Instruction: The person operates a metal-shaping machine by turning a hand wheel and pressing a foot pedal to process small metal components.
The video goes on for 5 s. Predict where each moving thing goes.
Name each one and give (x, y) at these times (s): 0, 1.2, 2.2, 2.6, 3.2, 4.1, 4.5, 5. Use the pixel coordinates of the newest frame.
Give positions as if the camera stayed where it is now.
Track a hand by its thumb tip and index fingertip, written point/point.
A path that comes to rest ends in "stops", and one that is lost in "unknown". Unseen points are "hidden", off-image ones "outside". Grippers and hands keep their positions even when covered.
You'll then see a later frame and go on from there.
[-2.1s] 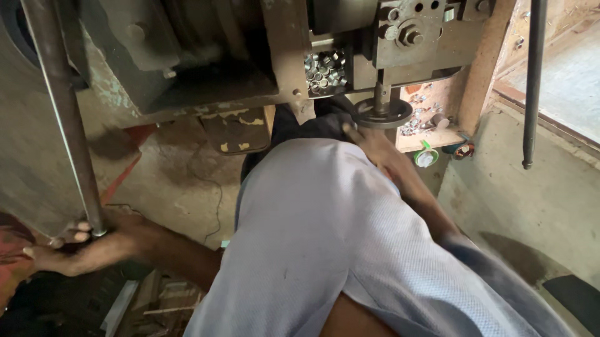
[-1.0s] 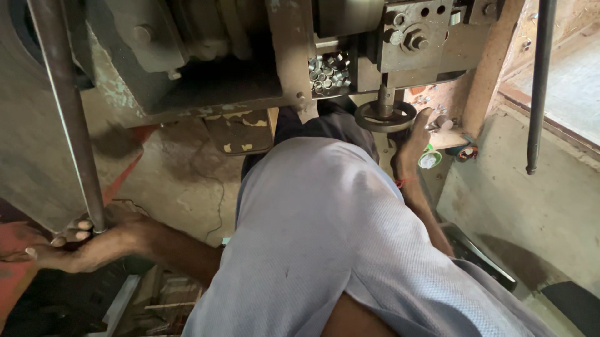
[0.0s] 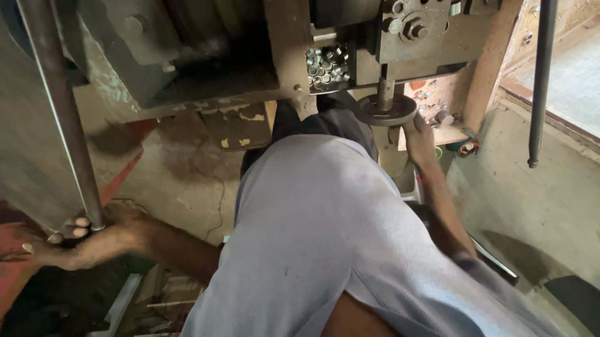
long steel lever: (65, 110) (63, 106) (64, 110) (84, 113) (63, 108) (71, 110) (63, 110) (66, 114)
left hand: (38, 255)/(43, 228) (39, 255)/(65, 230) (40, 252)/(50, 227) (59, 251)/(77, 229) (32, 255)/(49, 232) (39, 256)/(67, 230) (38, 250)/(65, 229) (42, 256)/(41, 227)
right hand: (400, 121)/(391, 116) (423, 112)/(397, 108) (398, 124)/(392, 117) (376, 119)/(369, 109) (364, 124)/(360, 125) (408, 115)/(391, 128) (394, 126)/(385, 124) (369, 132)/(362, 116)

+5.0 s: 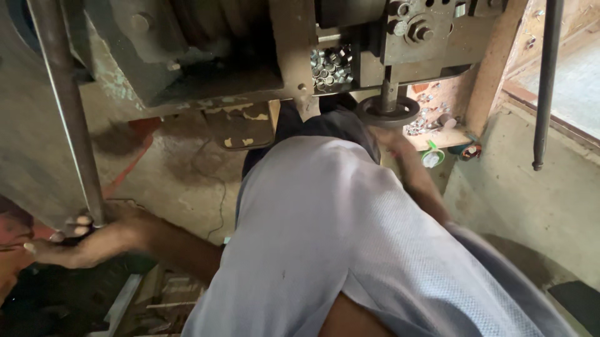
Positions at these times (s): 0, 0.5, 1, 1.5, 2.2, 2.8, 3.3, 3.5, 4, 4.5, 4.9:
long steel lever: (70, 110) (70, 110) (70, 109) (75, 112) (82, 117) (69, 109) (71, 108) (71, 108) (71, 107) (90, 107) (85, 98)
left hand: (44, 252)/(43, 223) (36, 247)/(68, 232) (39, 258)/(59, 224) (46, 257)/(62, 224) (79, 212)/(43, 237) (39, 261)/(45, 224) (49, 248)/(60, 222) (54, 237)/(51, 224) (48, 247)/(45, 221) (80, 252)/(79, 223) (88, 231)/(85, 217)
right hand: (372, 133)/(365, 118) (365, 128)/(362, 128) (438, 106)/(407, 120) (367, 125)/(371, 113) (381, 121)/(378, 122) (374, 125)/(369, 132) (439, 101)/(404, 111) (428, 114)/(405, 120) (393, 128)/(383, 126) (371, 120)/(371, 117) (371, 119)/(361, 110)

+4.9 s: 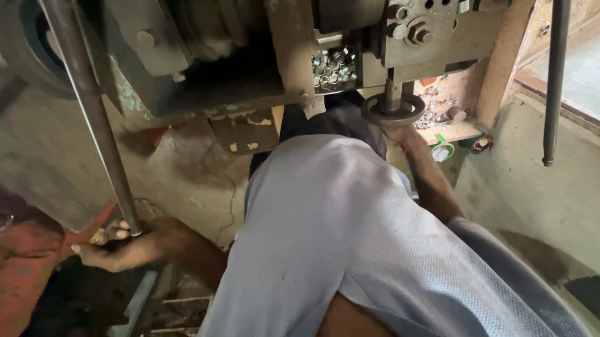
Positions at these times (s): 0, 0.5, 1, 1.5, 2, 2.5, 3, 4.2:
long steel lever: (95, 112) (95, 113) (71, 100) (75, 102) (76, 103) (75, 110) (93, 117) (78, 107)
left hand: (102, 239)/(99, 225) (93, 260)/(103, 235) (61, 256)/(73, 235) (63, 258)/(65, 232) (64, 259)/(64, 232) (65, 256)/(65, 236) (78, 254)/(89, 231) (57, 250)/(74, 231)
right hand: (374, 119)/(365, 110) (372, 116)/(371, 110) (393, 131)/(384, 130) (411, 119)/(393, 119) (443, 103)/(411, 122) (358, 122)/(368, 112) (376, 128)/(376, 123) (439, 105)/(404, 113)

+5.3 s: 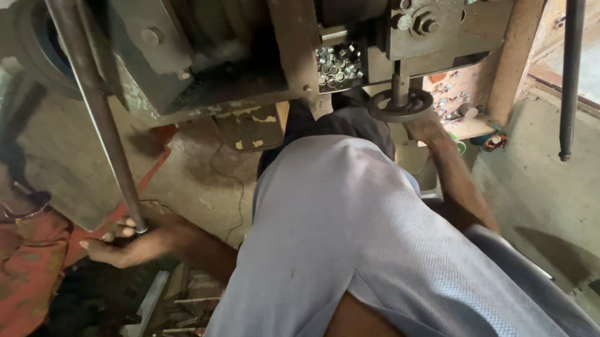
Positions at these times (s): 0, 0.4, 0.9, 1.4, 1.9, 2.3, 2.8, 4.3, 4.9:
long steel lever: (99, 112) (90, 108) (87, 104) (90, 108) (89, 108) (96, 111) (90, 109) (92, 114) (88, 109)
left hand: (84, 246)/(110, 232) (66, 251)/(96, 233) (66, 241)/(69, 228) (66, 251)/(95, 231) (68, 248)/(94, 233) (84, 249)/(89, 228) (66, 249)/(92, 235) (72, 247)/(93, 231) (64, 246)/(93, 235)
right hand: (378, 116)/(380, 107) (400, 120)/(393, 118) (440, 103)/(411, 108) (454, 99)/(424, 120) (419, 116)/(410, 111) (388, 110)/(391, 105) (396, 108)/(393, 111) (383, 132)/(381, 135) (398, 118)/(387, 119)

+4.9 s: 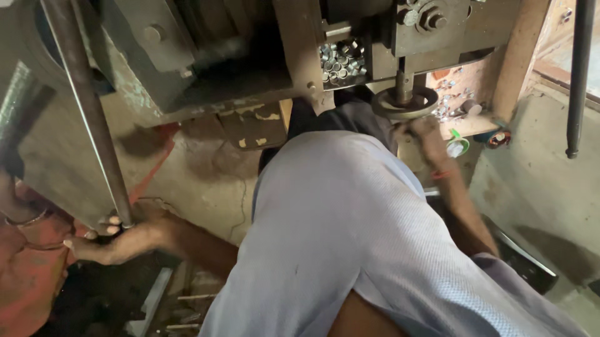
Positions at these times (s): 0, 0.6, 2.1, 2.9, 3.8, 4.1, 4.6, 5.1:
long steel lever: (91, 110) (94, 111) (94, 117) (93, 113) (94, 114) (105, 118) (93, 114) (92, 112)
left hand: (69, 248)/(98, 236) (76, 248)/(92, 226) (71, 255)/(98, 237) (74, 253)/(91, 234) (72, 246)/(92, 230) (86, 247)/(105, 233) (75, 256)/(92, 228) (72, 252)/(85, 226)
right hand: (402, 116)/(391, 117) (459, 100)/(423, 102) (378, 126)/(381, 123) (456, 95)/(421, 101) (416, 119)/(408, 122) (386, 111)/(378, 105) (413, 109)/(405, 104) (458, 95)/(421, 96)

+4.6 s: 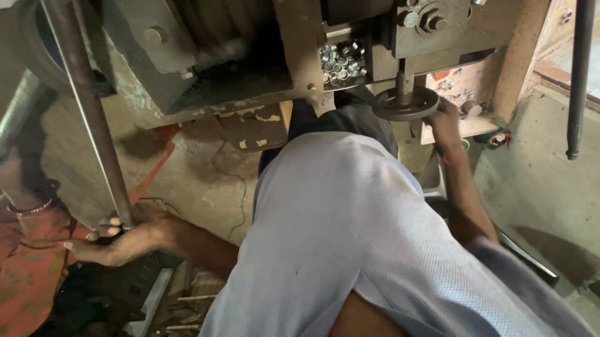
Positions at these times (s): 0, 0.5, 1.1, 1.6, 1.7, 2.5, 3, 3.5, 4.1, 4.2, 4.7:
long steel lever: (93, 110) (92, 108) (92, 111) (92, 115) (105, 118) (93, 112) stops
left hand: (74, 254)/(91, 225) (71, 249)/(84, 223) (79, 239)/(71, 230) (79, 242)/(102, 229) (82, 248)/(105, 232) (79, 242)/(88, 225) (73, 254)/(96, 227) (71, 243)/(99, 229) (73, 247)/(94, 229) (66, 246)/(97, 234) (68, 247)/(93, 228)
right hand: (415, 109)/(406, 104) (460, 97)/(423, 97) (390, 117)/(386, 127) (396, 134)/(393, 131) (396, 122)/(389, 115) (397, 116)/(389, 127) (457, 93)/(423, 104) (411, 107)/(410, 101) (380, 114)/(380, 111) (382, 124)/(381, 122) (414, 105)/(397, 131)

